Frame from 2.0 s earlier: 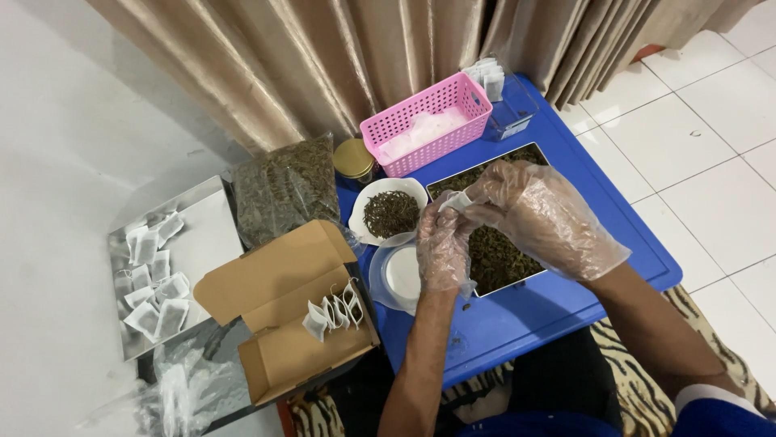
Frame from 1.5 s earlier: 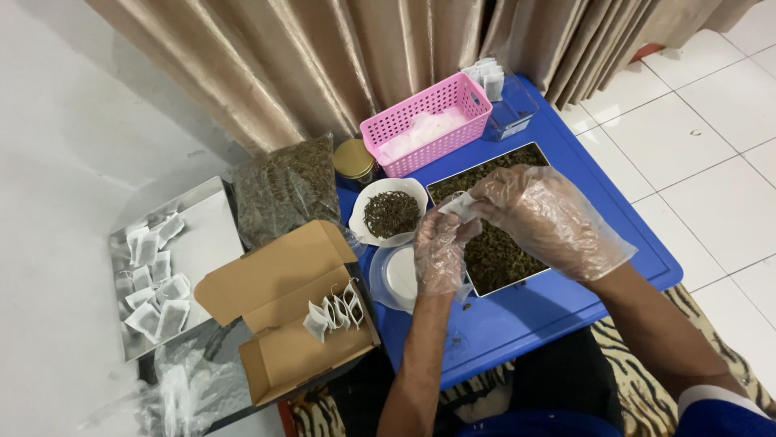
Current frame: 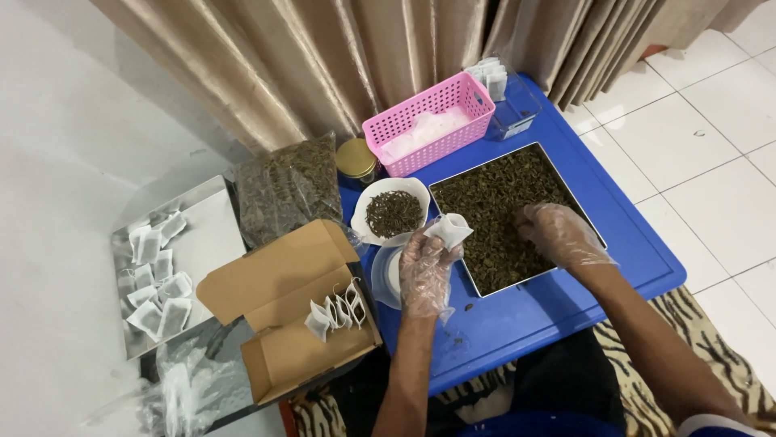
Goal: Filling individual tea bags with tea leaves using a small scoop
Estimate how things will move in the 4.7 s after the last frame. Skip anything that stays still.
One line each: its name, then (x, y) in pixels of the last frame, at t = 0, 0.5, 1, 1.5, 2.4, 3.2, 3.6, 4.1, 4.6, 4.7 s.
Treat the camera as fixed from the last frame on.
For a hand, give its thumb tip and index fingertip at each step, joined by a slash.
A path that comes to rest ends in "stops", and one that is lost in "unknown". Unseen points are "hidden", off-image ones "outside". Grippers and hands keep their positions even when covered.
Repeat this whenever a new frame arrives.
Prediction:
small white tea bag: (451, 231) (461, 227) (464, 228) (467, 224) (466, 220) (466, 222) (461, 222) (454, 220) (444, 224) (446, 226)
left hand: (442, 242)/(435, 226) (454, 233)/(448, 222) (461, 233)/(455, 220) (470, 237)/(459, 220) (465, 232)/(453, 218) (457, 229)/(449, 220) (444, 225)/(440, 219) (467, 231)/(445, 223) (439, 236)/(426, 228) (443, 236)/(427, 221)
right hand: (514, 235)/(521, 221) (495, 195)/(490, 189) (465, 218)/(471, 212) (468, 222)/(469, 216) (467, 212)/(470, 207) (463, 221)/(468, 217) (475, 227)/(479, 219) (468, 209)/(468, 207) (499, 217)/(493, 209) (491, 218)/(489, 208)

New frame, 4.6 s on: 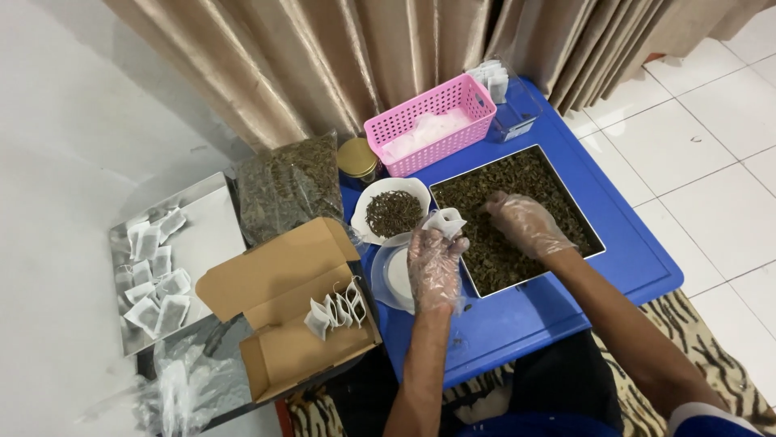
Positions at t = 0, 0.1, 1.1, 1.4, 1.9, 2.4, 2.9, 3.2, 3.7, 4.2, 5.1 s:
left hand: (442, 236)/(428, 227) (446, 235)/(430, 220) (451, 231)/(442, 219) (452, 232)/(443, 218) (453, 231)/(447, 218) (439, 234)/(427, 219) (445, 239)/(432, 223) (446, 234)/(434, 222) (447, 236)/(438, 222) (453, 236)/(442, 219) (452, 231)/(445, 219)
right hand: (500, 217)/(494, 210) (492, 218)/(490, 208) (466, 219)/(468, 215) (467, 225)/(471, 215) (465, 241)/(467, 230) (485, 212)/(487, 206) (484, 225)/(484, 215) (493, 208)/(485, 201) (493, 202)/(490, 191) (472, 220)/(461, 210) (470, 223)/(466, 219)

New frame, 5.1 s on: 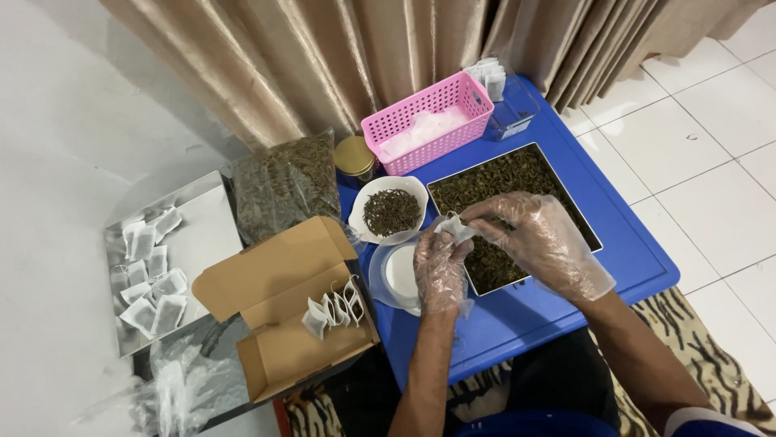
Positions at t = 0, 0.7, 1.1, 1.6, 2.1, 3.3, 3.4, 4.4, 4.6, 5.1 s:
small white tea bag: (456, 229) (455, 230) (458, 229) (457, 229) (457, 228) (472, 223) (469, 223) (468, 218) (465, 217) (463, 222)
left hand: (450, 230)/(442, 218) (450, 231)/(444, 220) (457, 234)/(450, 222) (459, 234)/(452, 225) (456, 234)/(448, 232) (471, 218)/(457, 213) (480, 218)/(468, 215) (470, 225)/(458, 211) (474, 228)/(457, 208) (478, 227)/(464, 212)
right hand: (468, 222)/(463, 217) (463, 222)/(468, 220) (464, 213)/(472, 217) (460, 228)/(470, 214) (461, 229)/(469, 219) (473, 214)/(475, 209) (480, 206)/(481, 208) (480, 209)/(483, 207) (473, 207)/(471, 203) (463, 223)/(470, 223)

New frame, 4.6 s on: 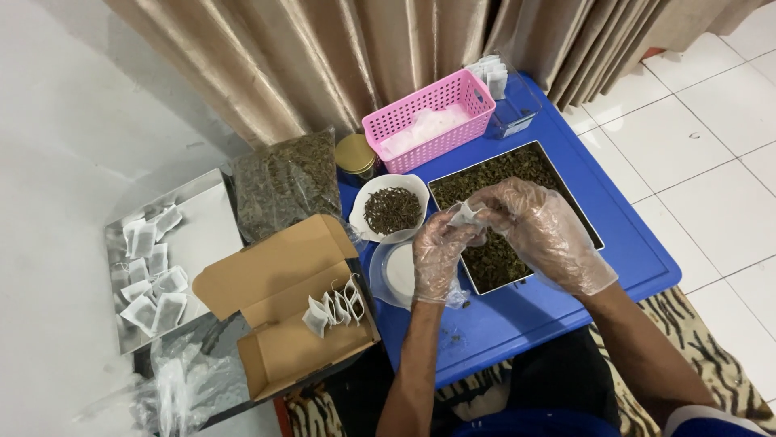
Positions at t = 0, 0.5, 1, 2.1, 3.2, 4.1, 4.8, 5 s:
small white tea bag: (467, 216) (465, 221) (466, 222) (453, 234) (459, 234) (468, 235) stops
left hand: (476, 227)/(459, 207) (480, 226)/(466, 211) (486, 224)/(475, 214) (460, 243)/(454, 235) (465, 241)/(461, 236) (477, 243)/(470, 235) stops
right hand: (475, 206)/(473, 201) (466, 222)/(472, 222) (468, 219)/(467, 216) (508, 229)/(516, 222) (501, 227)/(504, 220) (495, 217)/(492, 209) (472, 222)/(474, 218) (474, 233)/(477, 220)

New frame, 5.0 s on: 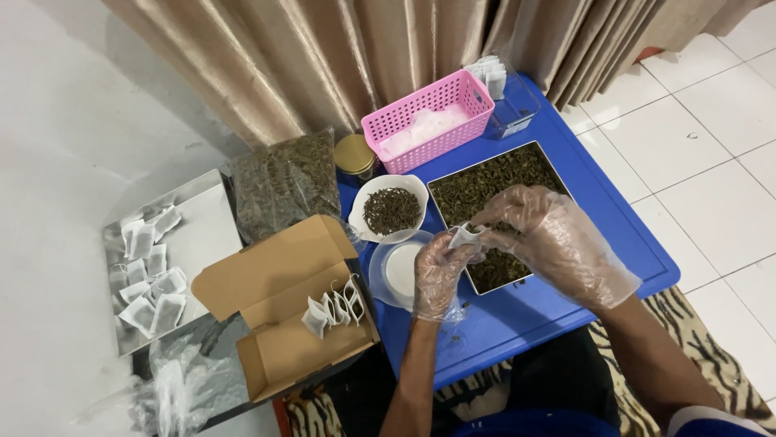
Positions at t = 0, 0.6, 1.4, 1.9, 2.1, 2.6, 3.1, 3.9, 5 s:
left hand: (477, 243)/(469, 234) (472, 234)/(465, 223) (483, 241)/(470, 213) (474, 238)/(464, 211) (479, 240)/(464, 210) (473, 226)/(467, 217) (491, 242)/(474, 226) (467, 225)/(460, 219) (479, 234)/(470, 207)
right hand: (474, 233)/(477, 220) (478, 226)/(482, 224) (496, 208)/(488, 224) (486, 213)/(484, 226) (488, 218)/(488, 228) (481, 223)/(487, 228) (481, 237)/(482, 233) (488, 224)/(482, 219) (475, 231)/(480, 219)

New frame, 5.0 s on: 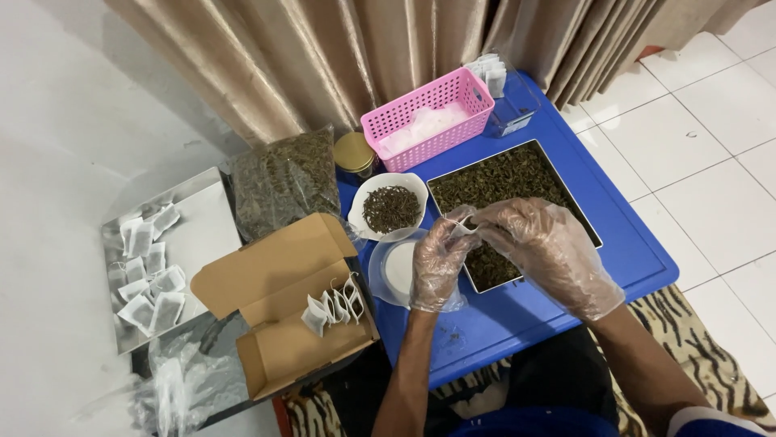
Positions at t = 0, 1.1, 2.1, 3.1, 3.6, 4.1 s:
right hand: (474, 231)/(479, 218) (477, 222)/(482, 216) (475, 225)/(479, 216) (478, 231)/(476, 219) (483, 223)/(485, 221) (480, 240)/(484, 233)

